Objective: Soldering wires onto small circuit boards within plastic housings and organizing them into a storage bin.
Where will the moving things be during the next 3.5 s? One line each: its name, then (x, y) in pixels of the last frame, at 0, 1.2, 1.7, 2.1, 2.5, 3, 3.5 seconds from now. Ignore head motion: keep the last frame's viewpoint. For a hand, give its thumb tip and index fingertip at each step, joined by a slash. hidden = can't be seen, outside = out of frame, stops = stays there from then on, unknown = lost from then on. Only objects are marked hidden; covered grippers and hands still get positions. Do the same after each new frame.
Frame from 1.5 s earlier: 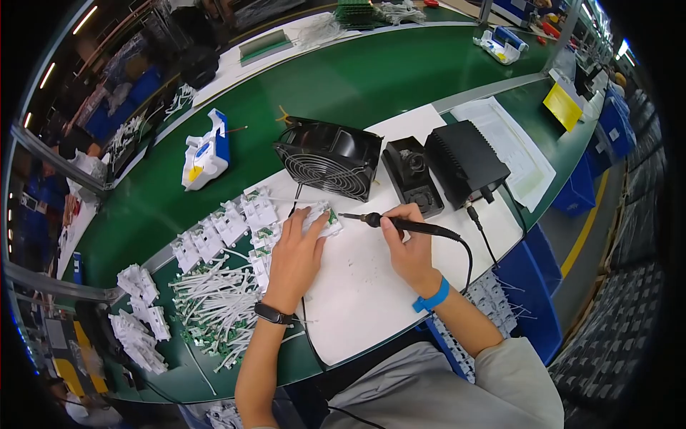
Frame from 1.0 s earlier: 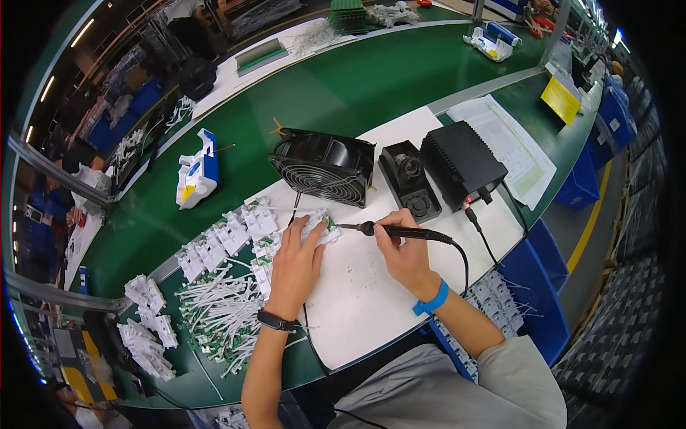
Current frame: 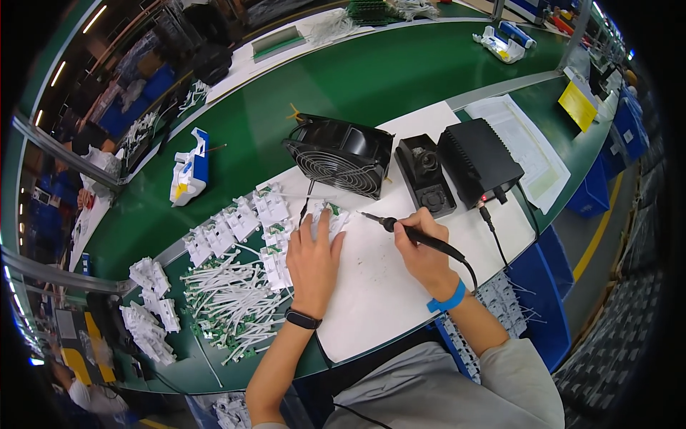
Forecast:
black soldering iron: (414, 234) (441, 249) (418, 253) (422, 249) (433, 252) (425, 259) (439, 250)
right hand: (395, 224)/(403, 226) (424, 245)/(436, 245) (401, 249)/(414, 248) (405, 245)/(420, 245) (417, 250)/(431, 253) (411, 253)/(426, 257) (424, 245)/(435, 249)

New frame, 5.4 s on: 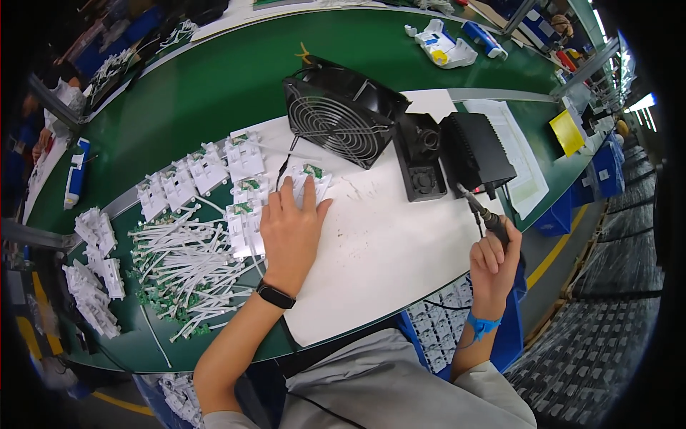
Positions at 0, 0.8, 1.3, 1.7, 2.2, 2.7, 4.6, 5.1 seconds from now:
black soldering iron: (494, 224) (493, 225) (488, 225) (478, 225) (419, 286) (419, 299) (447, 311) (449, 314)
right hand: (512, 220)/(502, 227) (500, 223)/(498, 233) (489, 216)/(487, 218) (477, 222)/(477, 222) (418, 296)/(418, 290) (419, 311)/(417, 305) (443, 321)/(445, 314) (446, 324)/(447, 318)

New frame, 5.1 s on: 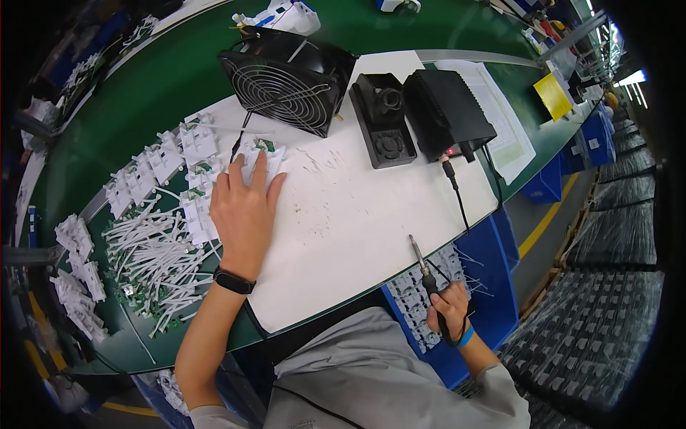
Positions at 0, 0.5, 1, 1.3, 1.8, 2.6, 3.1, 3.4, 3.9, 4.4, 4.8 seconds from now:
black soldering iron: (432, 291) (440, 283) (442, 263) (447, 265) (482, 245) (444, 183) (373, 172) (369, 192) (364, 196) (374, 196) (416, 190)
white plastic housing with green circuit board: (262, 159) (262, 159) (264, 159) (264, 158) (266, 160) (272, 167) (270, 184) stops
left hand: (277, 176)/(260, 154) (278, 175)/(261, 154) (279, 176)/(263, 153) (280, 175)/(263, 152) (283, 182)/(263, 155) (278, 189)/(266, 163) (267, 216)/(267, 184) (262, 219)/(266, 187) unknown
right hand: (430, 301)/(429, 294) (436, 293)/(438, 287) (438, 277)/(441, 270) (447, 277)/(451, 266) (492, 253)/(484, 247) (454, 171)/(441, 169) (364, 164)/(374, 167) (354, 184)/(368, 184) (349, 192)/(361, 192) (356, 188)/(371, 187) (407, 182)/(418, 181)

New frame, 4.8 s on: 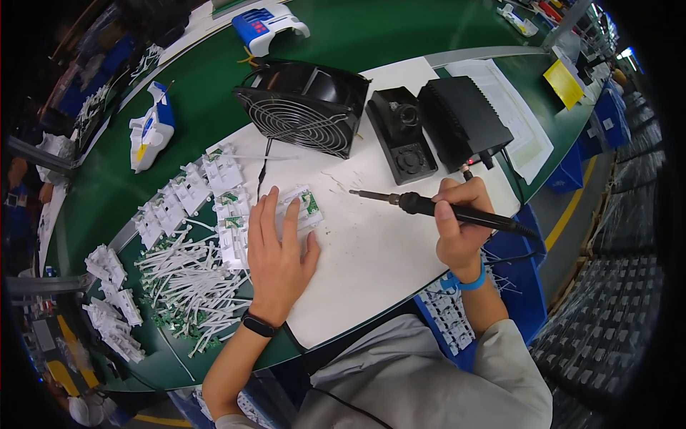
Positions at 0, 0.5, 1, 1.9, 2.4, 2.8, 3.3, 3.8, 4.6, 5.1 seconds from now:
black soldering iron: (439, 209) (485, 219) (495, 209) (476, 196) (490, 205) (482, 192) (435, 202) (395, 218) (385, 215) (372, 214)
left hand: (304, 235)/(295, 202) (414, 305)/(426, 261) (414, 296)/(434, 263) (446, 269)/(462, 241) (423, 257)/(413, 207) (208, 238)/(321, 212) (293, 247)/(277, 248) (296, 231)/(279, 188) (315, 247)/(307, 217) (321, 247)/(308, 217)
right hand: (430, 201)/(441, 199) (490, 219)/(493, 213) (503, 204)/(505, 203) (483, 188)/(482, 189) (496, 192)/(498, 196) (487, 178)/(483, 183) (436, 190)/(440, 190) (383, 213)/(395, 203) (376, 209)/(382, 205) (362, 205)/(369, 202)

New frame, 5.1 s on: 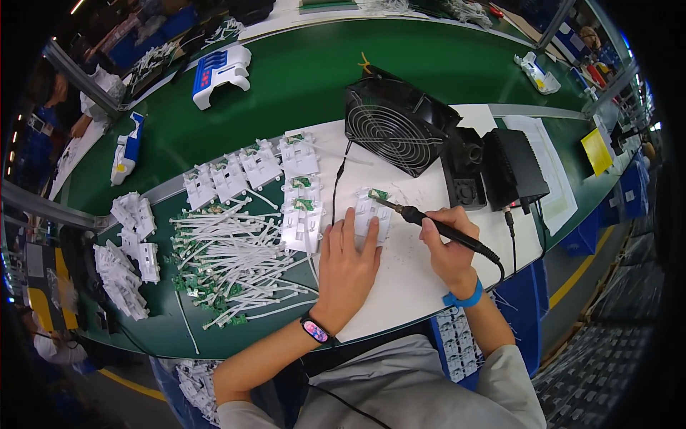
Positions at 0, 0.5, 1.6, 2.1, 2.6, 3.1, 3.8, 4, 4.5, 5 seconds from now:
black soldering iron: (435, 226) (433, 224) (447, 221) (452, 219) (522, 214) (486, 161) (483, 156) stops
white plastic housing with green circuit board: (371, 214) (371, 214) hidden hidden (371, 214) (372, 214) (375, 224) (208, 131) (157, 189) (161, 191)
right hand: (424, 219)/(430, 217) (421, 219)/(427, 218) (441, 211)/(447, 215) (443, 208)/(450, 213) (530, 206)/(526, 210) (476, 156)/(480, 153) (471, 243)/(474, 219) (458, 257)/(455, 243) (444, 272)/(439, 260) (330, 231)/(329, 197)

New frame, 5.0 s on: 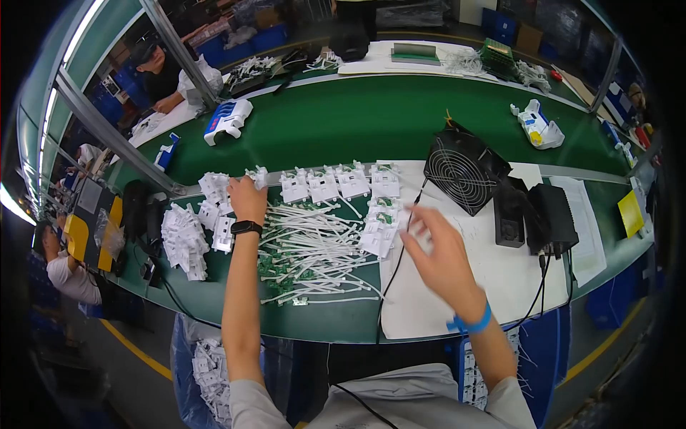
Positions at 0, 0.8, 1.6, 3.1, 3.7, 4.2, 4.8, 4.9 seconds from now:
large bunch of white wired housings: (338, 182) (338, 182) (334, 183) (449, 138) (479, 136) (542, 205) (529, 393) (525, 396)
small bunch of white wired housings: hidden hidden hidden (372, 217) (357, 183) (307, 126) (358, 281) (352, 291)
left hand: (263, 188)/(251, 183) (293, 182)/(296, 185) (312, 179)/(305, 189) (390, 249)/(366, 237) (340, 173)/(336, 182) (262, 134)/(272, 158) (305, 279)/(318, 258) (307, 296)/(313, 264)
right hand: (407, 236)/(412, 210) (362, 185)/(376, 167) (357, 170)/(362, 175) (493, 114)/(480, 107) (533, 110)/(513, 101) (608, 224)/(595, 204) (536, 402)/(531, 401) (527, 406)/(523, 405)

